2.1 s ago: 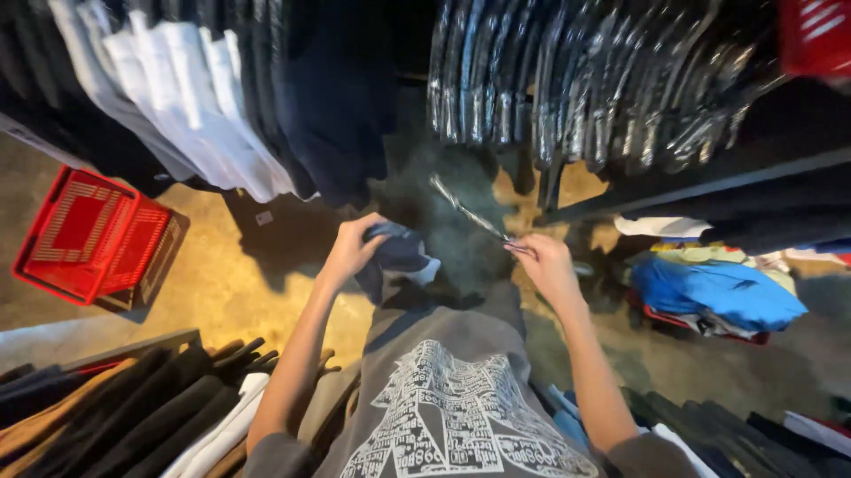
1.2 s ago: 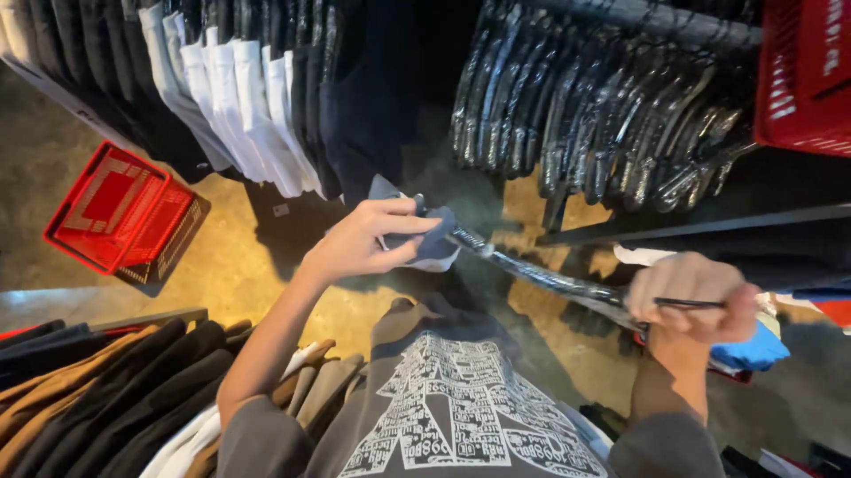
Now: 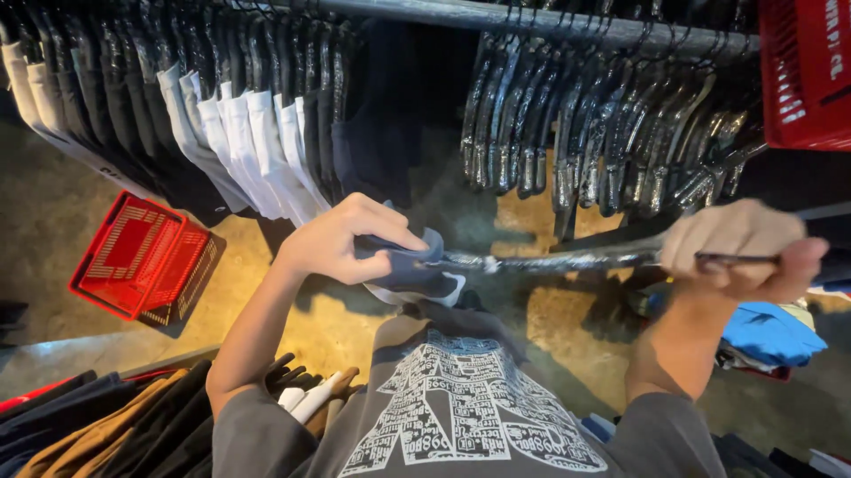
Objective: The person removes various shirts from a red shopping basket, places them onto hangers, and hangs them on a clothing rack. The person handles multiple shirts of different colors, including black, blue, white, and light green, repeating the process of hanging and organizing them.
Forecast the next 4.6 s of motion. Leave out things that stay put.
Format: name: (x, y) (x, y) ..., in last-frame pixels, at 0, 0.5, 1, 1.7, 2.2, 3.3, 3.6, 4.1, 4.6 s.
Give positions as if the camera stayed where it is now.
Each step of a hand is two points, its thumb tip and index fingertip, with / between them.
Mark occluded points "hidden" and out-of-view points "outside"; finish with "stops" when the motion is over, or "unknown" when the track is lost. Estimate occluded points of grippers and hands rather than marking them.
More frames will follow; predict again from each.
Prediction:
slate blue and white shirt: (410, 268) (413, 257) (425, 244) (455, 278) (432, 244) (434, 255) (360, 235) (408, 249) (396, 236)
black plastic-wrapped hanger: (625, 255) (640, 243) (635, 227) (564, 241) (633, 255) (554, 253) (482, 246) (460, 236) (353, 205)
left hand: (393, 263)/(421, 249) (384, 266)/(418, 248) (428, 272)/(447, 226) (432, 293)/(475, 256) (409, 231)/(421, 212) (428, 247)/(419, 201) (465, 276)/(439, 241) (437, 257)/(423, 220) (337, 230)/(314, 197)
right hand: (834, 239)/(760, 267) (810, 263)/(745, 277) (760, 316)/(695, 305) (562, 311)/(579, 224) (642, 269)/(656, 258) (538, 269)/(547, 246) (478, 260)/(483, 239) (444, 238)/(449, 195) (494, 203)/(493, 183)

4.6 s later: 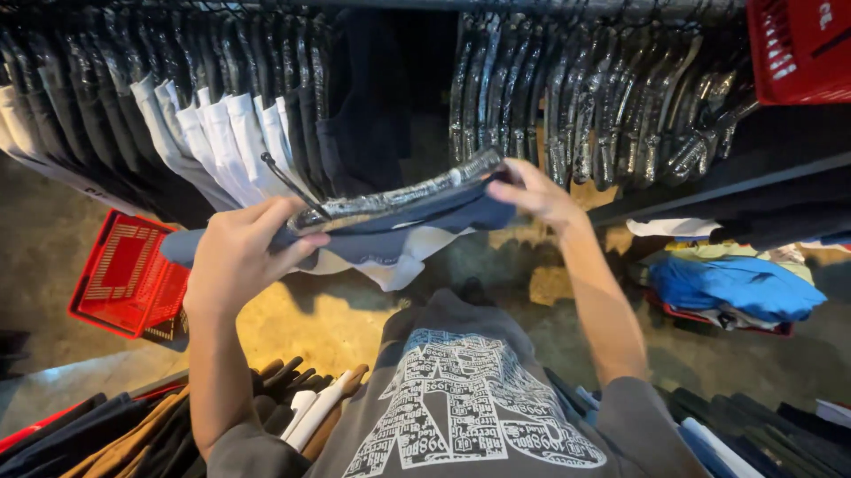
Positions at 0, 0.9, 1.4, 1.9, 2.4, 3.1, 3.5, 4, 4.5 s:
slate blue and white shirt: (386, 239) (453, 222) (471, 236) (481, 260) (438, 208) (384, 134) (421, 129) stops
black plastic-wrapped hanger: (339, 212) (447, 195) (527, 194) (480, 168) (396, 68) (363, 50) (383, 48) stops
left hand: (325, 239)/(299, 207) (406, 221)/(389, 187) (410, 212)/(405, 173) (418, 145)/(424, 143) (384, 144)/(377, 121) (379, 170)/(375, 180) (392, 207)/(374, 195) (610, 283)/(595, 288) outside
right hand: (482, 198)/(480, 178) (592, 179)/(567, 160) (586, 236)/(588, 205) (510, 228)/(542, 213) (385, 93)/(402, 96) (348, 90)/(365, 89) (385, 138)/(392, 135) (592, 301)/(606, 309) outside

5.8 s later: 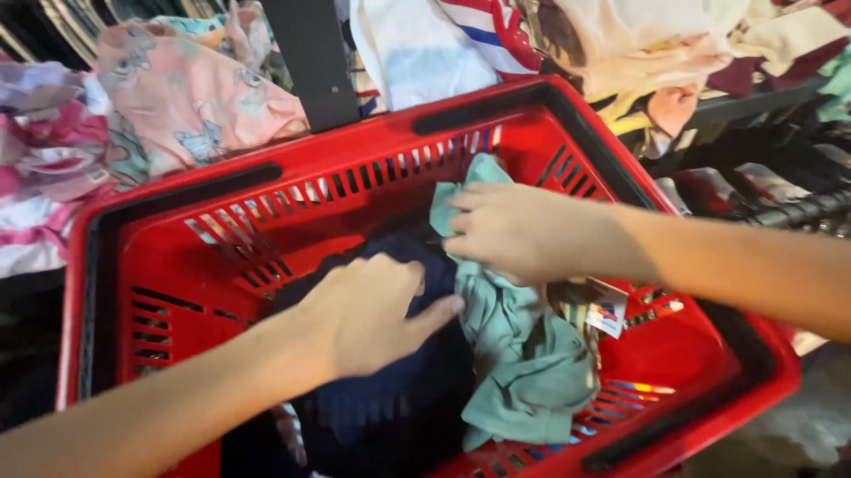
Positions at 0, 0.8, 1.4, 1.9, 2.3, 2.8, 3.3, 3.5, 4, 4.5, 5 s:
light green shirt: (512, 325) (340, 339) outside outside outside outside outside outside outside outside outside
left hand: (458, 308)/(412, 299) (135, 314)/(104, 260) outside outside outside outside outside outside outside outside outside
right hand: (492, 268)/(457, 249) (675, 289)/(703, 221) outside outside outside outside outside outside outside outside outside

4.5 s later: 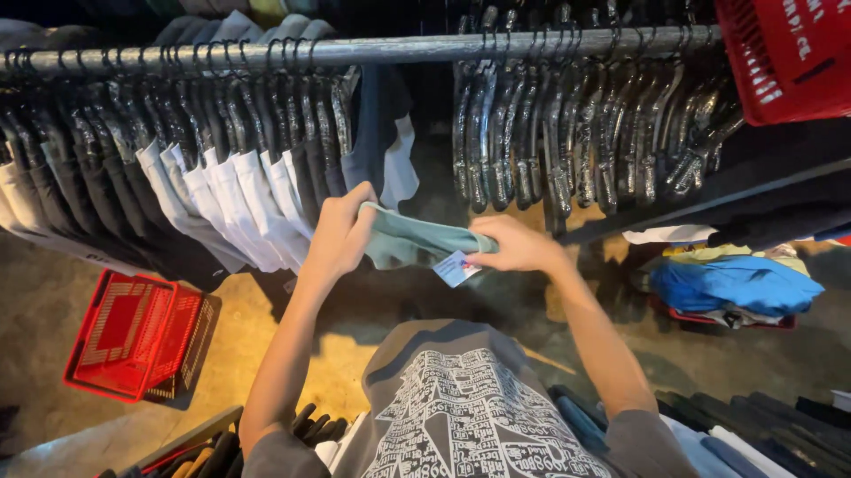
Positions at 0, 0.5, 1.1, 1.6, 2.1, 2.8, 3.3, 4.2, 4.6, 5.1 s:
light green shirt: (419, 239) (429, 239) (412, 240) (375, 260) (388, 242) (421, 264) (427, 287) (404, 296) (376, 293) (387, 289)
black plastic-wrapped hanger: (461, 126) (461, 126) (461, 126) (451, 102) (518, 184) (541, 285) (530, 258) (469, 279) (441, 274) (372, 263)
left hand: (369, 204)/(366, 210) (372, 214)/(363, 214) (371, 230)/(361, 225) (371, 218)/(367, 213) (373, 194)/(371, 192) (429, 235)/(442, 205) (443, 264)/(391, 229) (439, 281)/(400, 246) (413, 282)/(364, 256) (358, 298)/(323, 276)
right hand: (471, 270)/(471, 249) (481, 219)/(474, 210) (453, 250)/(452, 215) (451, 142)/(456, 101) (550, 252)/(563, 203) (552, 301)/(554, 269) (539, 278)/(540, 273) (513, 295)/(533, 266) (452, 221)/(462, 208) (507, 197)/(502, 193)

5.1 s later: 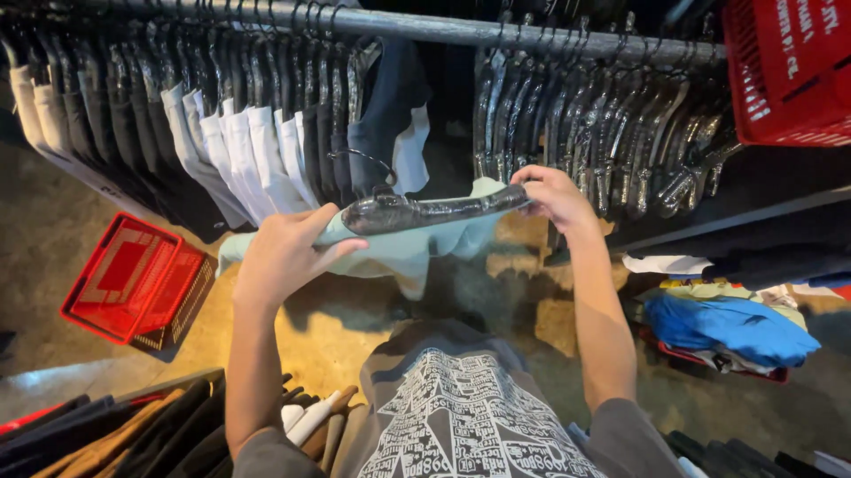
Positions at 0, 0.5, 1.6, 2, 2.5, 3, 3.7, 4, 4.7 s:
light green shirt: (392, 250) (398, 251) (476, 285) (467, 237) (420, 132) (447, 130) stops
black plastic-wrapped hanger: (383, 214) (387, 210) (475, 250) (429, 100) (403, 70) (409, 80) stops
left hand: (364, 248)/(334, 223) (371, 240)/(340, 222) (400, 213)/(388, 186) (417, 219)/(408, 198) (412, 226)/(406, 210) (515, 271)/(503, 263) (835, 298)/(819, 271) unknown
right hand: (518, 191)/(514, 187) (545, 194)/(551, 182) (501, 293)/(510, 283) (420, 123)/(440, 131) (389, 118)/(409, 113) (518, 270)/(514, 284) outside outside outside

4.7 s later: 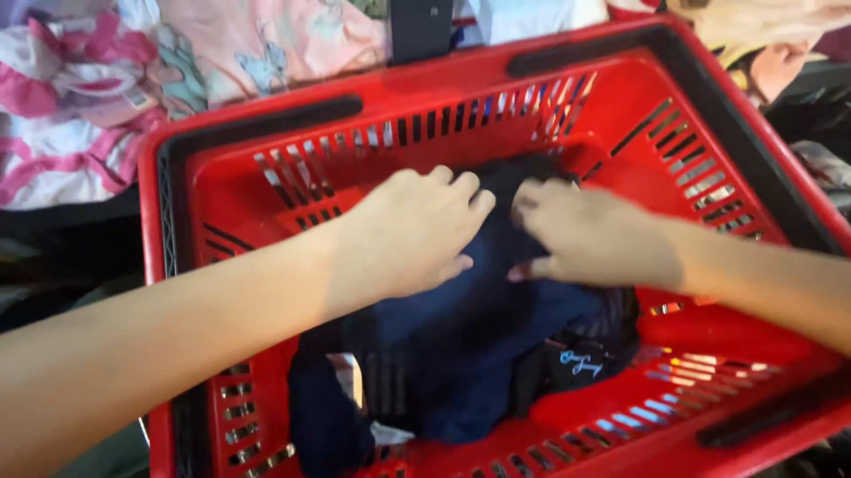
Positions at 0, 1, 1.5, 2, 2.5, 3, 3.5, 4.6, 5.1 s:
navy blue shirt: (452, 319) (427, 234) (603, 361) outside outside outside outside outside outside
left hand: (458, 265)/(460, 211) (468, 73)/(485, 30) (272, 352)/(349, 204) outside outside outside outside outside outside
right hand: (517, 274)/(516, 220) (521, 211)/(513, 177) unknown

